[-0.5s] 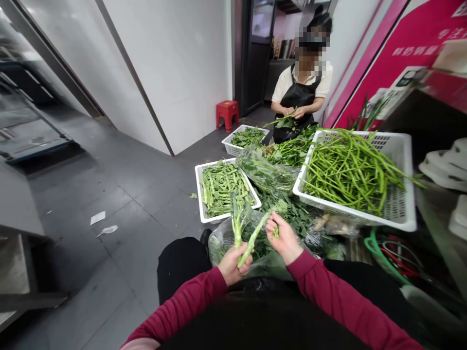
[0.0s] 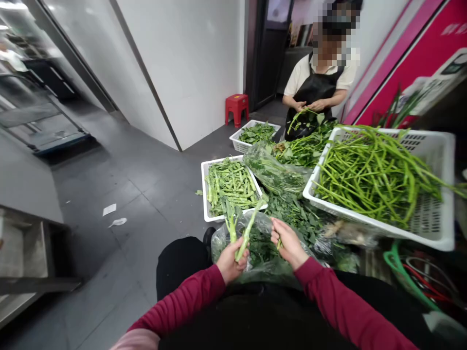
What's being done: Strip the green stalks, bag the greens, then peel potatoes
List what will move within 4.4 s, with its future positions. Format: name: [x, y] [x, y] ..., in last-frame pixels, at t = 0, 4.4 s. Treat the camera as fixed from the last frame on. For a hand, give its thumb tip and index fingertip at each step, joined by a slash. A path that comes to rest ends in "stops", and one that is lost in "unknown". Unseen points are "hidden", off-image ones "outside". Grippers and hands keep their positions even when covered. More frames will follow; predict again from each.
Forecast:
thick green stalk with floret: [231, 225] [273, 261]
left hand: [243, 237]/[247, 245] [273, 289]/[269, 287]
right hand: [270, 221]/[271, 219] [270, 248]/[264, 247]

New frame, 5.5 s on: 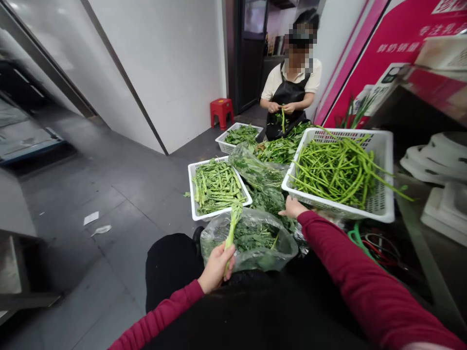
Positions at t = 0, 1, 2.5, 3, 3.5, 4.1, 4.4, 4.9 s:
long green stalk with floret: hidden hidden hidden hidden [239, 240] [229, 245] [231, 244] [237, 234]
left hand: [236, 245]/[232, 256] [233, 246]/[235, 244] [239, 231]/[236, 232] unknown

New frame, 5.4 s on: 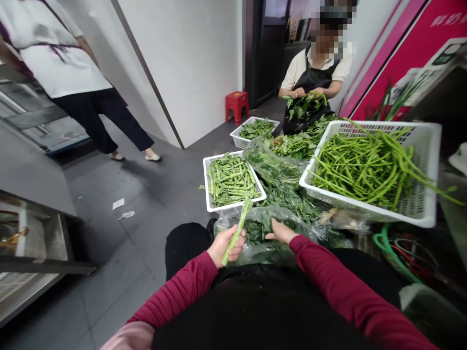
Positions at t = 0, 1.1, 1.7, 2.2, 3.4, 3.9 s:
long green stalk with floret: [239, 230] [252, 238] [250, 235] [259, 241] [262, 235] [268, 235]
left hand: [238, 224]/[243, 235] [253, 239]/[255, 250] [252, 238]/[253, 249] [259, 246]/[258, 257] [269, 244]/[259, 256] [270, 252]/[262, 257]
right hand: [266, 236]/[267, 226] [267, 223]/[266, 223] [263, 229]/[264, 231] [264, 236]/[270, 244] [278, 223]/[282, 221] [275, 226]/[278, 224]

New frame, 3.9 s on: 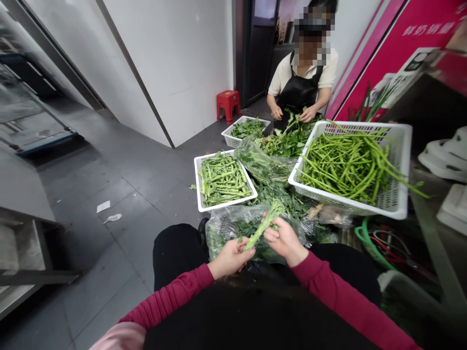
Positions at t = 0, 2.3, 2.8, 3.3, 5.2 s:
right hand: [264, 224]/[267, 222] [277, 203]/[275, 202] [273, 206]/[274, 205] [264, 221]/[265, 226] [246, 231]/[246, 233]

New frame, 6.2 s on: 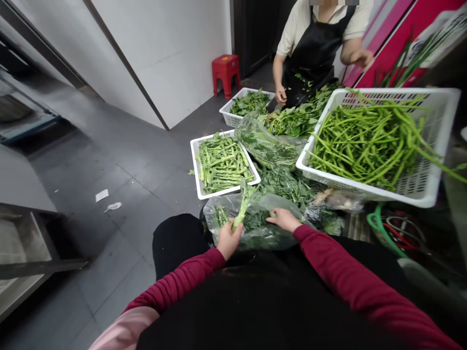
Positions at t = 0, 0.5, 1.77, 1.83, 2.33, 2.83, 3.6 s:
stout green stalk with floret: [227, 209] [234, 209] [257, 232] [253, 226] [250, 225] [256, 227] [250, 212]
right hand: [271, 218]/[273, 217] [253, 237]/[252, 236] [248, 226]/[256, 229] [255, 227]/[264, 228] [262, 212]/[266, 213] [256, 230]/[269, 232] [256, 221]/[256, 223]

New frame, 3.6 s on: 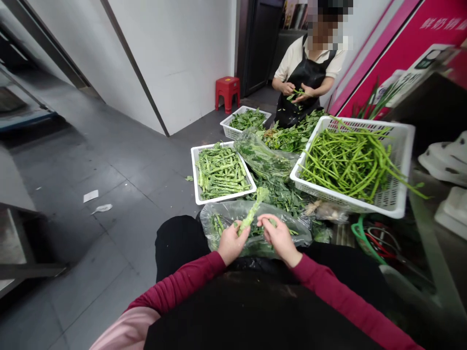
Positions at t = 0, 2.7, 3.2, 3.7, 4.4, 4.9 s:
right hand: [257, 222]/[256, 225] [277, 194]/[276, 200] [391, 267]/[385, 267] [375, 255]/[372, 252] [253, 207]/[258, 212] [258, 210]/[265, 212]

